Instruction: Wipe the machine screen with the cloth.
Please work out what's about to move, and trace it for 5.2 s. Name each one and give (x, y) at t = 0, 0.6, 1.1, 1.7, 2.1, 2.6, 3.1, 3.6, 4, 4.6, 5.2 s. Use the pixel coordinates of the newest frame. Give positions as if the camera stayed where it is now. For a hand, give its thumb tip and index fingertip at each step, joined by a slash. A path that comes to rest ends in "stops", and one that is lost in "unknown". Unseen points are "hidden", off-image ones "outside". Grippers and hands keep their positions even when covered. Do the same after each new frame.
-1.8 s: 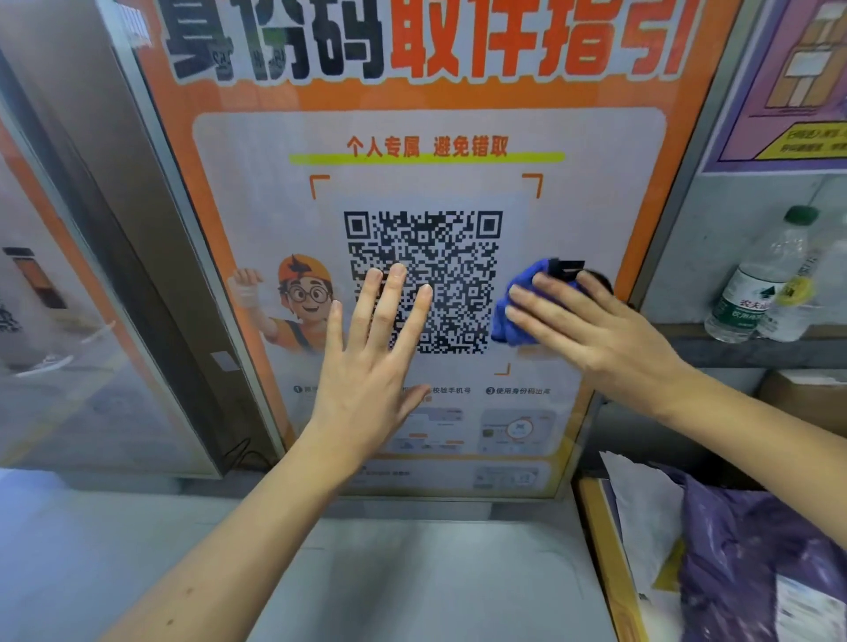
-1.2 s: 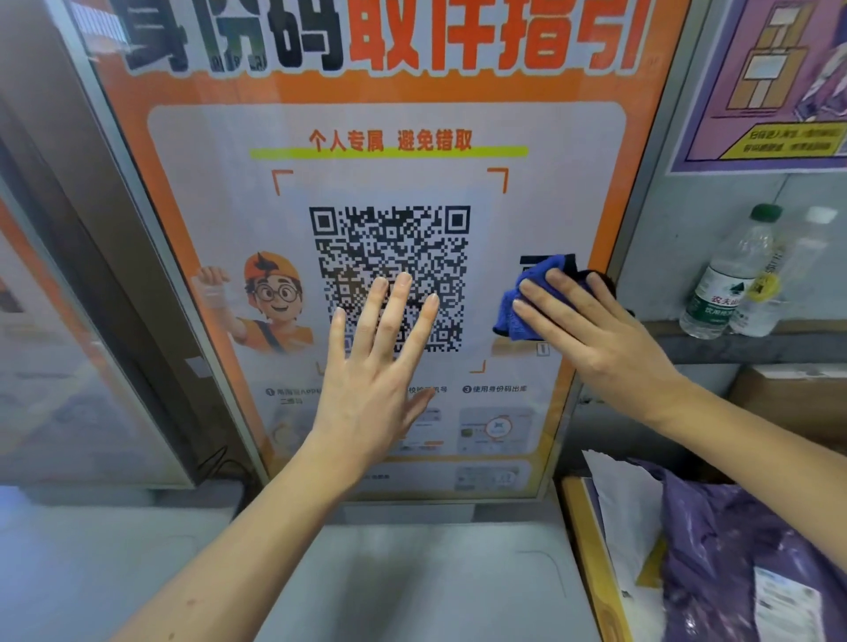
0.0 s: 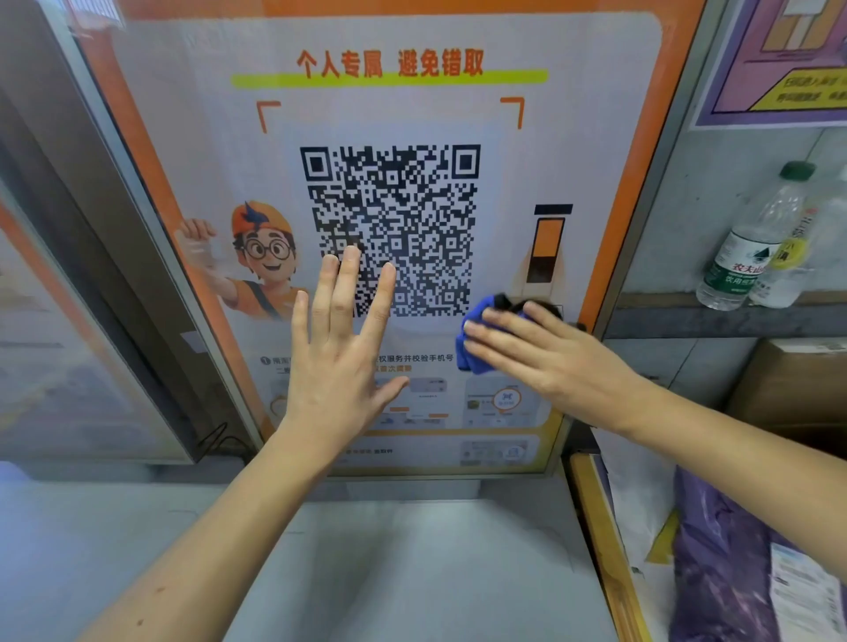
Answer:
blue cloth with black trim: (500, 334) (469, 284) (419, 284) (374, 334) (333, 318) (282, 352) (255, 377) (253, 390) (272, 395) (320, 392) (372, 342)
left hand: (404, 379)/(379, 268) (363, 383)/(321, 274) (337, 391)/(292, 281) (313, 392)/(268, 285) (277, 393)/(224, 288) (249, 390)/(196, 296) (232, 396)/(189, 306) (233, 411)/(195, 323) (241, 413)/(196, 325) (271, 410)/(235, 329) (308, 414)/(287, 335)
right hand: (535, 340)/(476, 327) (503, 304)/(451, 277) (450, 303)/(405, 275) (397, 353)/(352, 329) (354, 341)/(312, 311) (311, 371)/(259, 346) (282, 398)/(230, 374) (279, 412)/(227, 387) (297, 415)/(246, 392) (344, 407)/(301, 384) (397, 362)/(356, 331)

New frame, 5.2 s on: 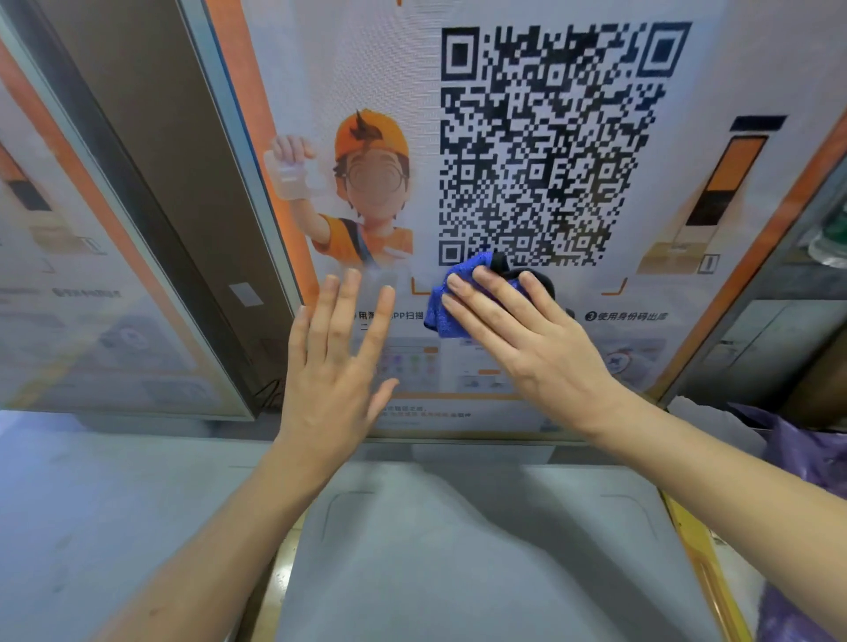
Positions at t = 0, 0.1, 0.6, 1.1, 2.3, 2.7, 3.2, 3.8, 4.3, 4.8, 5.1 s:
blue cloth with black trim: (476, 295) (477, 315) (512, 326) (539, 351) (640, 317) (642, 356) (650, 360) (617, 326) (565, 321) (509, 335) (482, 340)
left hand: (390, 375)/(378, 286) (405, 380)/(403, 292) (429, 391)/(446, 300) (447, 392)/(473, 305) (491, 392)/(535, 314) (515, 394)/(556, 317) (525, 414)/(554, 340) (488, 430)/(497, 353) (450, 424)/(448, 350) (429, 416)/(420, 342) (401, 415)/(381, 341)
right hand: (503, 320)/(460, 282) (501, 339)/(459, 306) (546, 345)/(493, 320) (575, 366)/(521, 348) (681, 336)/(622, 314) (679, 365)/(625, 349) (695, 374)/(633, 354) (652, 349)/(603, 321) (591, 345)/(547, 320) (533, 358)/(488, 330) (507, 359)/(462, 330)

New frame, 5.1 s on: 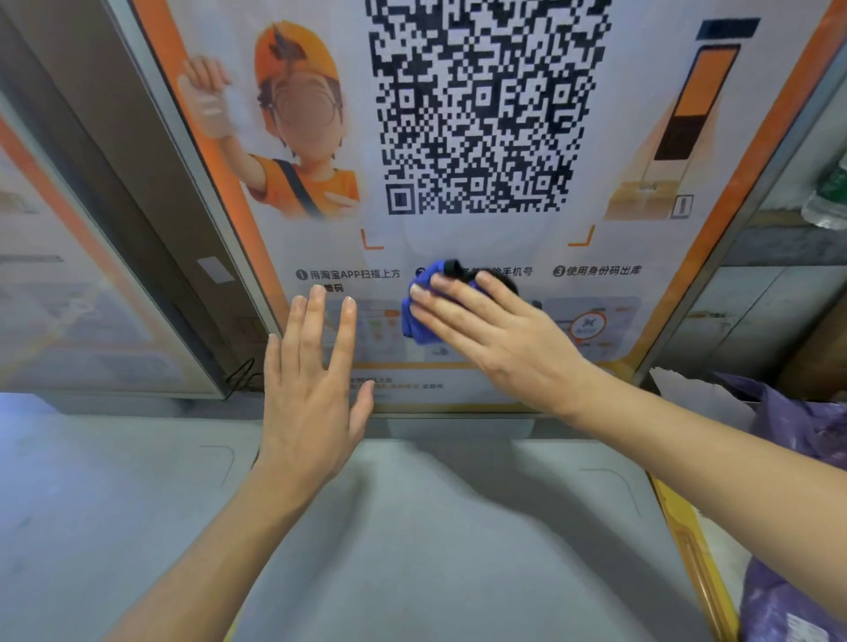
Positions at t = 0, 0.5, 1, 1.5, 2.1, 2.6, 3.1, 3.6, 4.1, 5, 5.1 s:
blue cloth with black trim: (445, 300) (400, 294) (341, 302) (304, 311) (352, 386) (374, 382) (417, 378) (461, 368) (510, 360) (574, 365) (587, 347)
left hand: (365, 385)/(340, 305) (334, 389)/(301, 317) (311, 400)/(279, 328) (292, 410)/(260, 340) (299, 417)/(276, 348) (316, 419)/(301, 349) (353, 430)/(344, 362) (392, 427)/(387, 354) (417, 425)/(417, 356) (461, 429)/(473, 359) (468, 429)/(480, 358)
right hand: (472, 321)/(423, 290) (428, 315)/(381, 284) (365, 323)/(322, 289) (326, 336)/(283, 300) (376, 402)/(331, 381) (400, 399)/(354, 378) (449, 391)/(406, 369) (490, 385)/(446, 360) (541, 376)/(496, 351) (611, 378)/(560, 358) (624, 363)/(577, 340)

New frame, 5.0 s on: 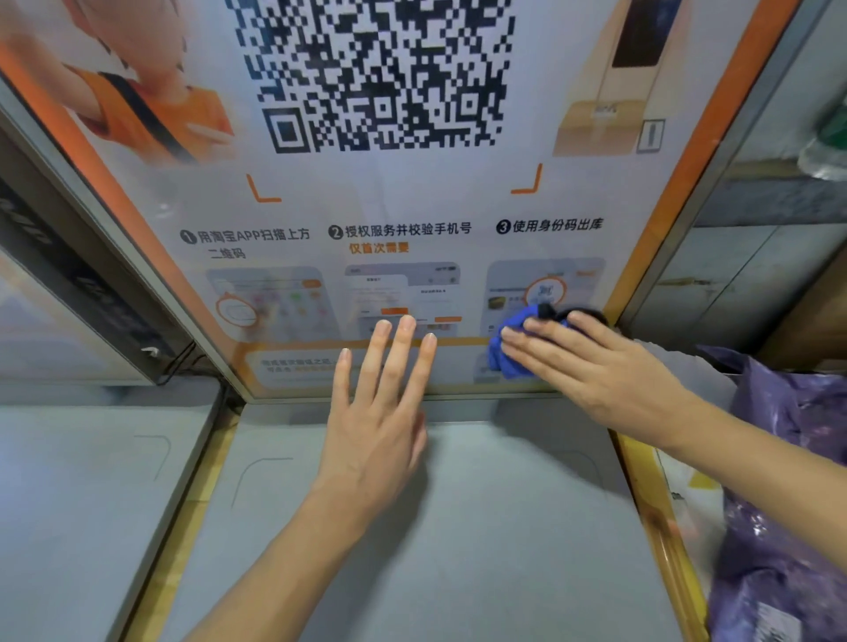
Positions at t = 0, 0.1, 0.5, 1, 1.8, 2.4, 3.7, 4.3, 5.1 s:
blue cloth with black trim: (532, 340) (546, 319) (568, 327) (575, 345) (529, 371) (472, 352) (399, 368) (343, 356) (263, 373)
left hand: (410, 414)/(418, 335) (418, 413)/(426, 335) (447, 423)/(462, 348) (450, 439)/(465, 364) (435, 444)/(445, 369) (409, 441)/(410, 367) (331, 438)/(316, 364) (307, 440)/(285, 368) (239, 433)/(216, 368)
right hand: (572, 354)/(517, 333) (587, 337)/(534, 311) (608, 344)/(553, 322) (617, 361)/(561, 342) (568, 383)/(513, 367) (500, 371)/(455, 347) (428, 382)/(379, 358) (365, 375)/(322, 348) (283, 393)/(245, 362)

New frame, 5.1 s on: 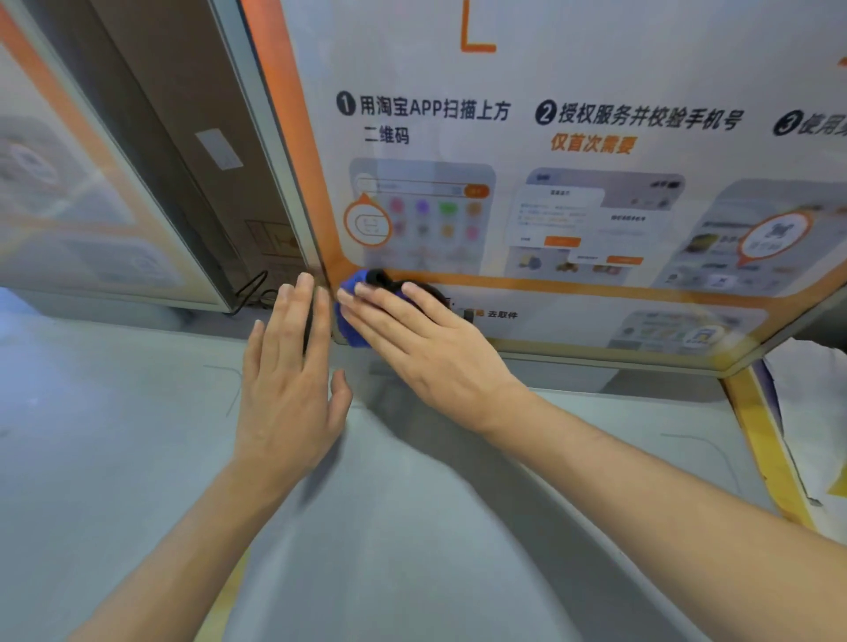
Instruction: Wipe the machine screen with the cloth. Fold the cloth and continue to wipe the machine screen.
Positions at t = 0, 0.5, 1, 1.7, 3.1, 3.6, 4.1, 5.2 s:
blue cloth with black trim: (373, 307) (336, 292) (434, 323) (724, 316) outside (827, 65) outside hidden
left hand: (332, 373)/(316, 297) (305, 382)/(288, 303) (359, 383)/(341, 311) (808, 286)/(733, 293) outside/(724, 216) outside/(782, 105) outside unknown
right hand: (394, 333)/(353, 292) (359, 313)/(317, 273) (478, 320)/(438, 302) (766, 335)/(743, 198) unknown

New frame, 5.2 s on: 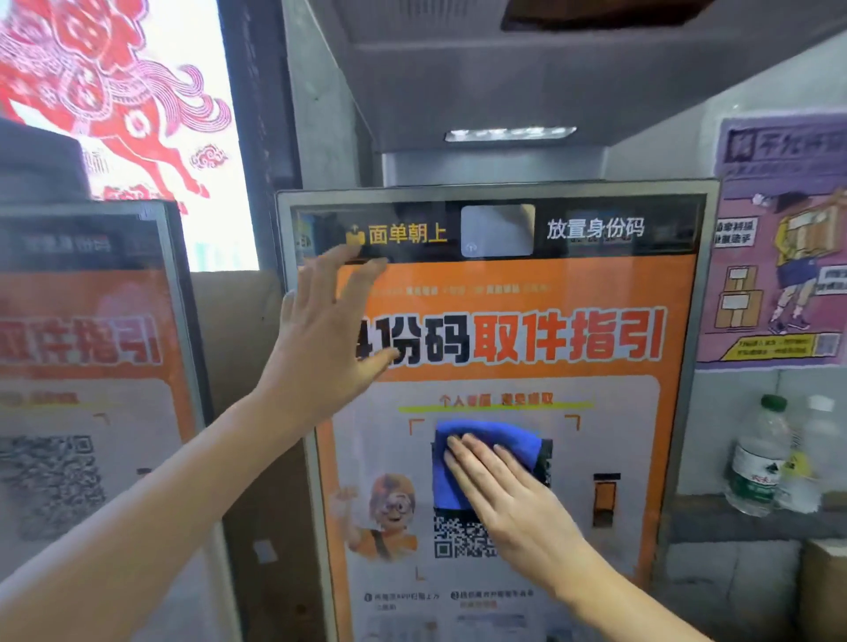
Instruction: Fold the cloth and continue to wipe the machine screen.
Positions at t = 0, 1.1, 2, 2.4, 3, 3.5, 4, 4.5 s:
blue cloth with black trim: (487, 463) (373, 288) (495, 236) (543, 230) (565, 289) (610, 268) (676, 229) (666, 243)
left hand: (397, 354)/(383, 263) (341, 324)/(331, 182) (421, 320)/(375, 176) (422, 320)/(378, 181) (437, 319)/(379, 185) (435, 326)/(377, 194) (435, 330)/(376, 190) (426, 335)/(378, 187)
right hand: (498, 491)/(455, 448) (392, 321)/(336, 280) (497, 282)/(452, 220) (540, 277)/(501, 208) (566, 331)/(526, 279) (602, 314)/(572, 253) (639, 287)/(630, 212) (620, 298)/(622, 221)

